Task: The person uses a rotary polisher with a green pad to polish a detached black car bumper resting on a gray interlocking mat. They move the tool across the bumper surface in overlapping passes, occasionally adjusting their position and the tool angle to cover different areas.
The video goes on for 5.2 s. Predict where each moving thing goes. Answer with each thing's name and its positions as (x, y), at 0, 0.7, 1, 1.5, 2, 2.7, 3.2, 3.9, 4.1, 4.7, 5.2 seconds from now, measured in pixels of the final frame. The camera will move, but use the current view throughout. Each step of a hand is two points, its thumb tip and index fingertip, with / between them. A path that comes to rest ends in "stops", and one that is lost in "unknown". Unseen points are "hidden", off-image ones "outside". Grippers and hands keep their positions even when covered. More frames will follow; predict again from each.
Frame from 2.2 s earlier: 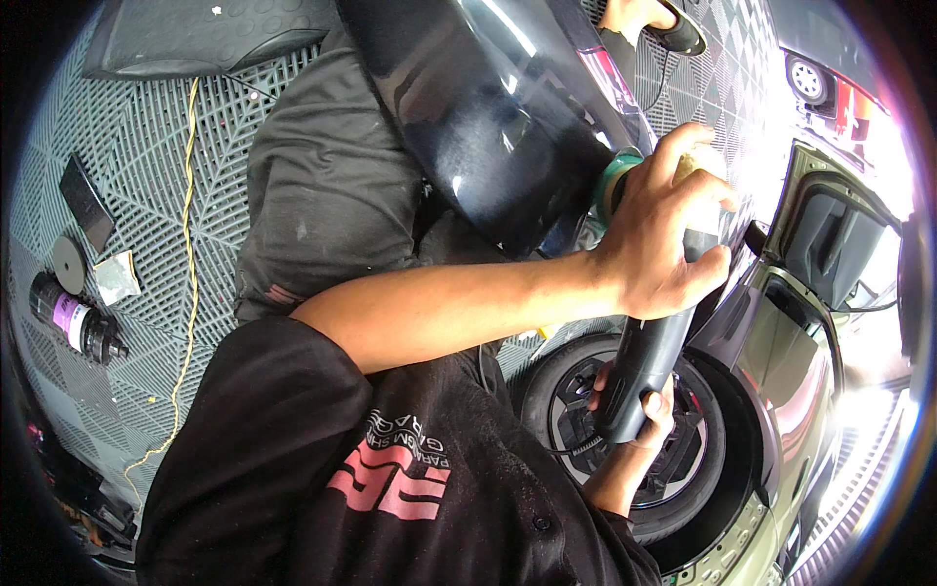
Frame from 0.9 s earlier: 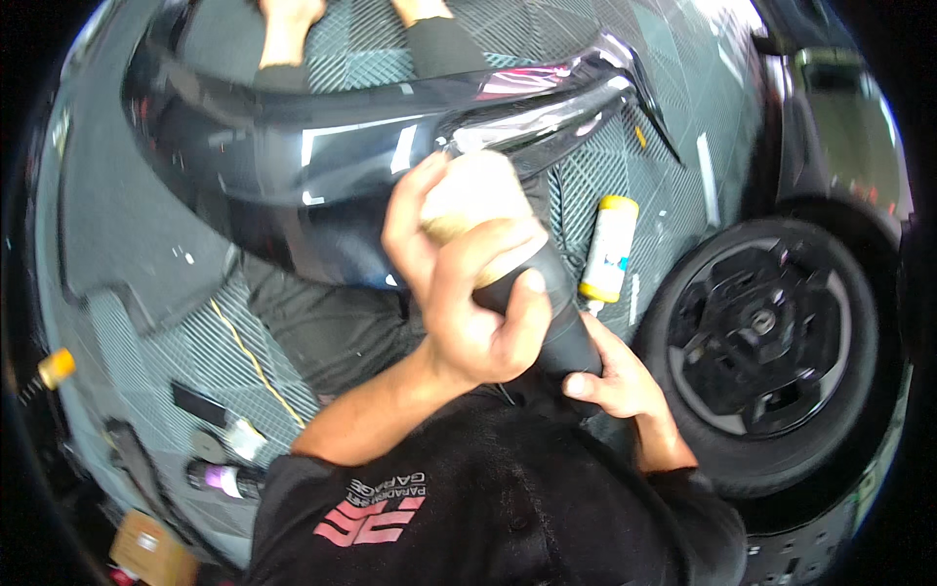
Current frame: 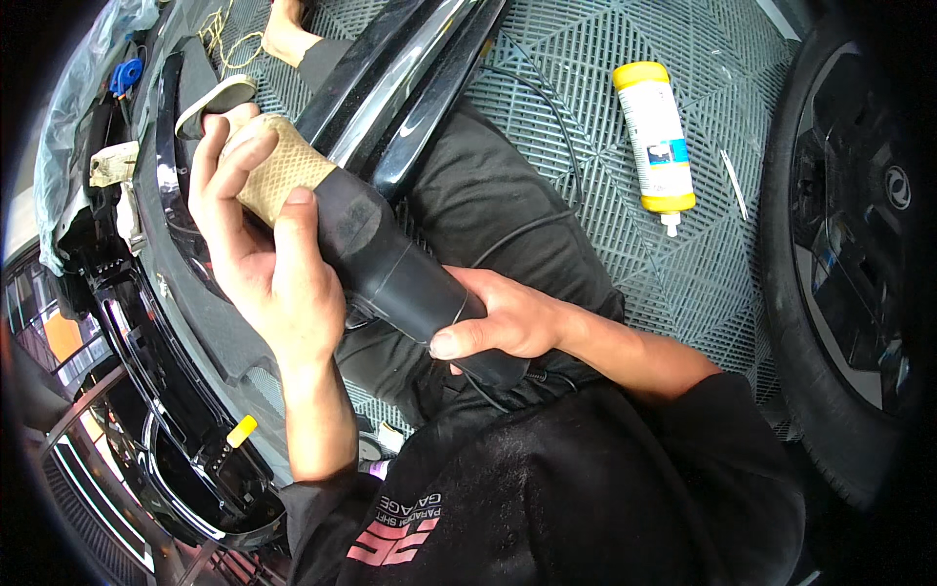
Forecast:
black rotary polisher with green pad: (359, 242) (388, 254) (424, 270) (348, 198) (297, 257) (257, 244) (274, 227) (286, 188) (307, 160) (290, 190) (347, 128)
left hand: (296, 192)/(267, 137) (413, 246)/(373, 203) (457, 312)/(412, 265) (321, 159)/(283, 124) (224, 185)/(191, 113) (227, 190)/(213, 116) (262, 167)/(263, 90) (298, 91)/(322, 17) (325, 49)/outside (295, 92)/(328, 33) (386, 1)/outside
right hand: (433, 350)/(412, 316) (530, 370)/(482, 326) (572, 393)/(513, 351) (501, 314)/(463, 277) (360, 399)/(354, 322) (243, 383)/(259, 298) (242, 365)/(258, 281) (228, 348)/(245, 259) (232, 311)/(248, 227) (235, 348)/(253, 274) (265, 271)/(261, 176)

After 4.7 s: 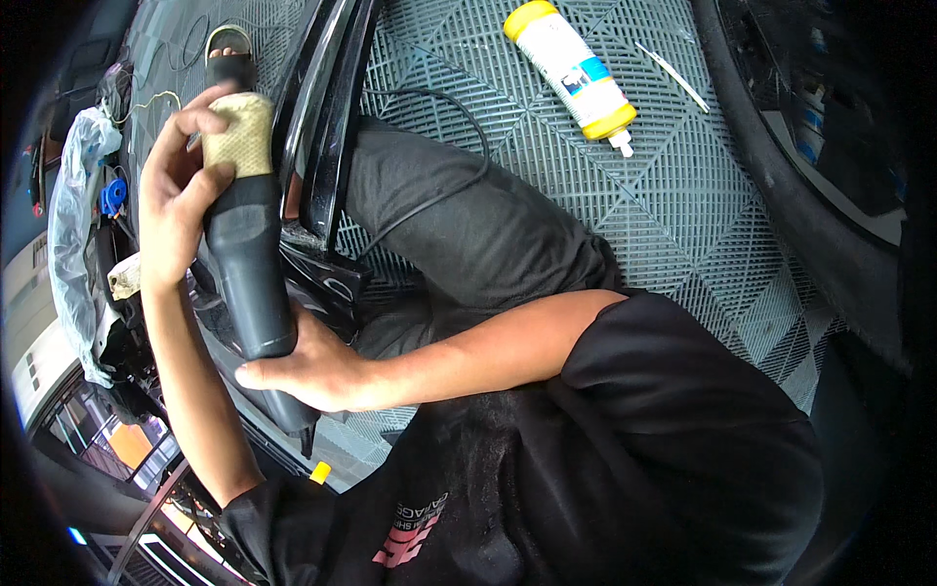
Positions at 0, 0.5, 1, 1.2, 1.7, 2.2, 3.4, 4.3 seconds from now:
black rotary polisher with green pad: (246, 242) (265, 182) (258, 248) (254, 273) (246, 305) (258, 315) (298, 375) (354, 366)
left hand: (220, 173)/(223, 125) (252, 81)/(263, 35) (247, 151)/(242, 87) (228, 190)/(227, 128) (204, 218)/(201, 169) (213, 211)/(219, 175) (217, 283)/(211, 239) (244, 337)/(228, 284)
right hand: (242, 374)/(250, 317) (239, 305)/(225, 240) (256, 360)/(255, 318) (255, 388)/(255, 344) (263, 433)/(255, 405) (258, 435)/(252, 396) (332, 500)/(317, 451) (428, 489)/(452, 301)

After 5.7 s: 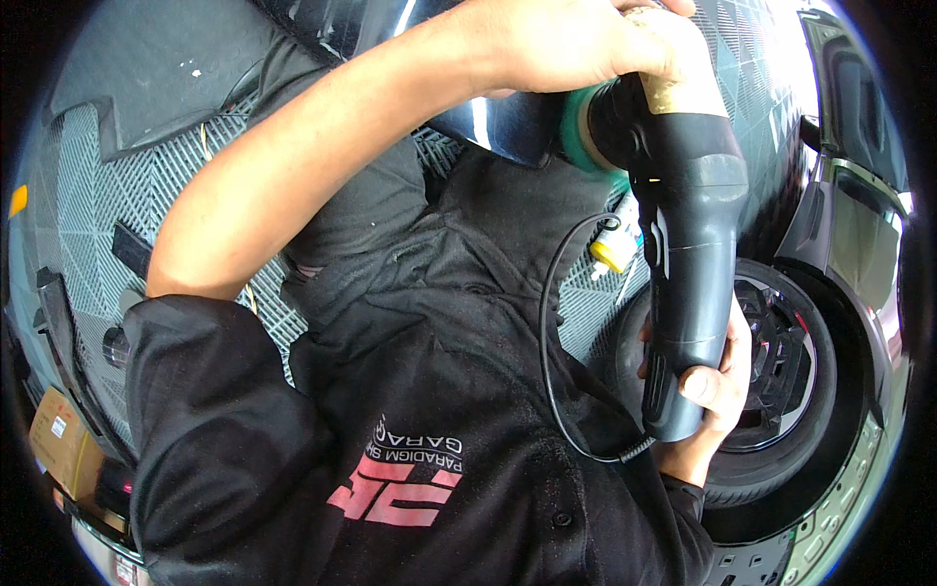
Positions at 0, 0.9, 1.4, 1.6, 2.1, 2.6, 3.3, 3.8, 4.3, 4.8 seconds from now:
black rotary polisher with green pad: (688, 205) (695, 212) (688, 187) (696, 161) (708, 119) (698, 178) (693, 157) (667, 212) (669, 225) (676, 198)
left hand: (686, 71)/(713, 49) (676, 76)/(699, 42) (653, 47)/(671, 12) (672, 21)/outside outside (670, 46)/(684, 20) (646, 28)/outside (687, 185)/(694, 154) (708, 220)/(728, 203) (714, 203)/(734, 163)
right hand: (693, 376)/(681, 266) (709, 380)/(688, 273) (716, 355)/(693, 254) (735, 325)/(701, 237) (760, 274)/(717, 201) (740, 340)/(707, 250) (732, 324)/(702, 228) (656, 396)/(657, 288) (659, 398)/(649, 301) (670, 386)/(659, 289)

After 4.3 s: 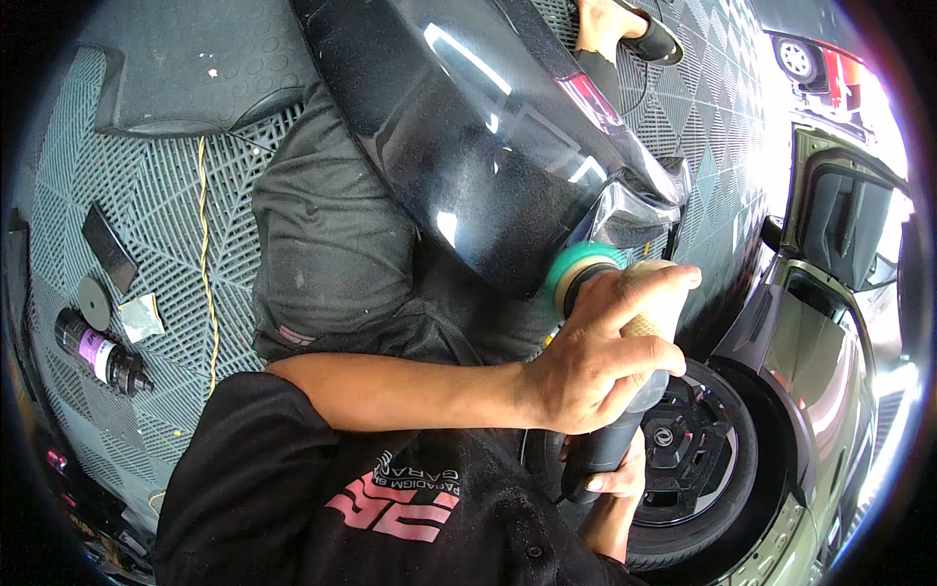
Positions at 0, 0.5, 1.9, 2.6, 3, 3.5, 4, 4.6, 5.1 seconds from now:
black rotary polisher with green pad: (622, 359) (634, 338) (645, 321) (638, 342) (635, 342) (651, 308) (604, 364) (572, 337) (588, 288)
left hand: (656, 373)/(675, 365) (664, 360)/(691, 337) (679, 332)/(697, 306) (671, 370)/(685, 338) (668, 373)/(680, 344) (690, 327)/(700, 295) (632, 421)/(647, 398) (616, 379)/(630, 348) (628, 301)/(655, 288)
right hand: (587, 487)/(589, 406) (598, 480)/(600, 398) (609, 466)/(608, 392) (604, 478)/(596, 416) (594, 482)/(596, 410) (609, 451)/(608, 380) (566, 486)/(576, 407) (550, 463)/(559, 366) (531, 405)/(524, 296)

